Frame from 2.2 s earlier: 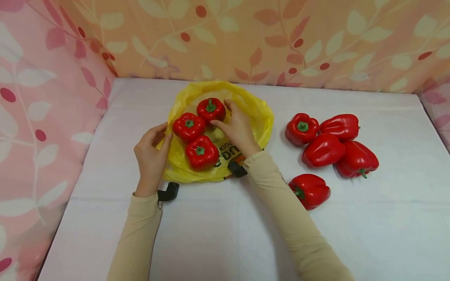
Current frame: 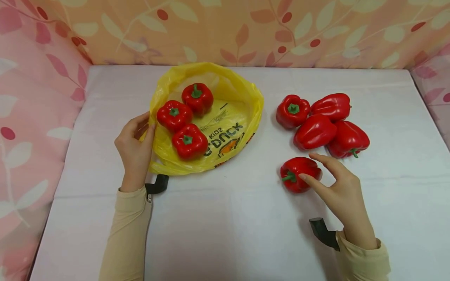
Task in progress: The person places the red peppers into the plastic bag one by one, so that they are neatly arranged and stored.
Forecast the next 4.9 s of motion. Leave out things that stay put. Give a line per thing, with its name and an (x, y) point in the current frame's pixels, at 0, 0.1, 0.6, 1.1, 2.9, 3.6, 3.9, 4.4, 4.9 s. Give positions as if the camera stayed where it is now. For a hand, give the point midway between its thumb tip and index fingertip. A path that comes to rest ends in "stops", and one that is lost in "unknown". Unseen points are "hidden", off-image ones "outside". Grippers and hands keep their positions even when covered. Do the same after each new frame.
red bell pepper: (348, 140) (348, 140) (348, 140) (348, 140) (349, 140) (354, 145) (358, 147) (354, 151) (352, 147)
right hand: (306, 165) (305, 166) (303, 168) (308, 159) (356, 141) (366, 141) (372, 143) (364, 143) (360, 143)

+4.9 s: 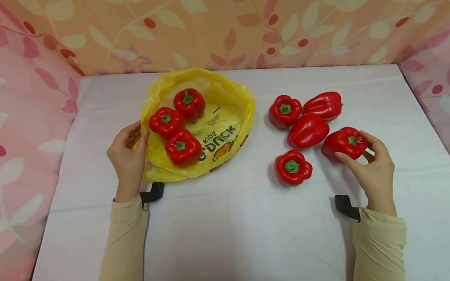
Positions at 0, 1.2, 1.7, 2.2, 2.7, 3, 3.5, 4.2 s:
red bell pepper: (345, 144) (345, 137) (311, 130) (275, 123) (223, 118) (208, 115) (204, 122) (201, 123)
right hand: (353, 140) (351, 135) (316, 129) (280, 122) (226, 116) (208, 114) (202, 121) (202, 123)

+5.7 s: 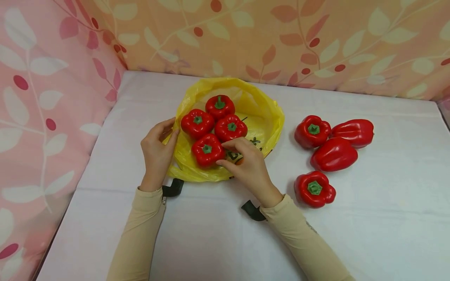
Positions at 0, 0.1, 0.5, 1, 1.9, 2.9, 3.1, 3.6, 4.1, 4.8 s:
right hand: (218, 155) (217, 155) (216, 154) (239, 157) (362, 145) (345, 153) (343, 153) (346, 139) (328, 129) (315, 128)

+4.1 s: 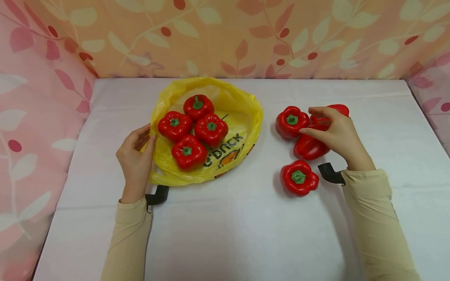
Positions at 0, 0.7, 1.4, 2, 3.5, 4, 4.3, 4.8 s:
red bell pepper: (292, 123) (292, 121) (291, 111) (250, 114) (228, 103) (230, 103) (235, 102) (229, 111)
right hand: (306, 118) (294, 118) (293, 110) (251, 114) (227, 102) (229, 102) (233, 101) (228, 109)

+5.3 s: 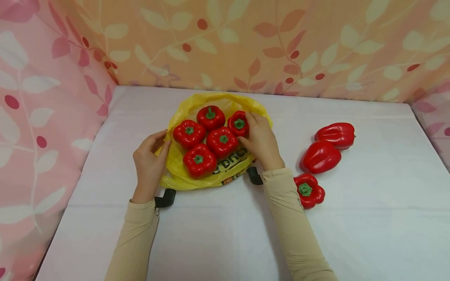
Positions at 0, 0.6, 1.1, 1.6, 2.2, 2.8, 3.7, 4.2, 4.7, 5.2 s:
right hand: (240, 123) (244, 129) (245, 162) (248, 176) (258, 175) (304, 181) (329, 181) (345, 161) (343, 157) (336, 159)

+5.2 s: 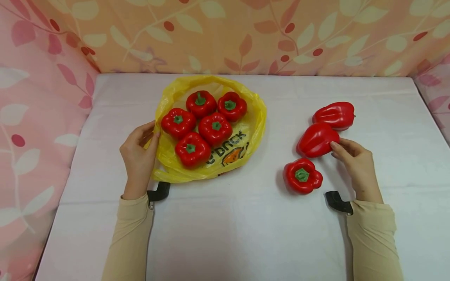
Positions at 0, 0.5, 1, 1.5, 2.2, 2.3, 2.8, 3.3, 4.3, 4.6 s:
red bell pepper: (318, 140) (315, 141) (318, 143) (332, 137) (230, 151) (228, 152) (223, 163) (219, 167) (216, 177) (215, 174)
right hand: (335, 141) (328, 141) (325, 143) (341, 138) (242, 152) (239, 154) (227, 165) (223, 170) stops

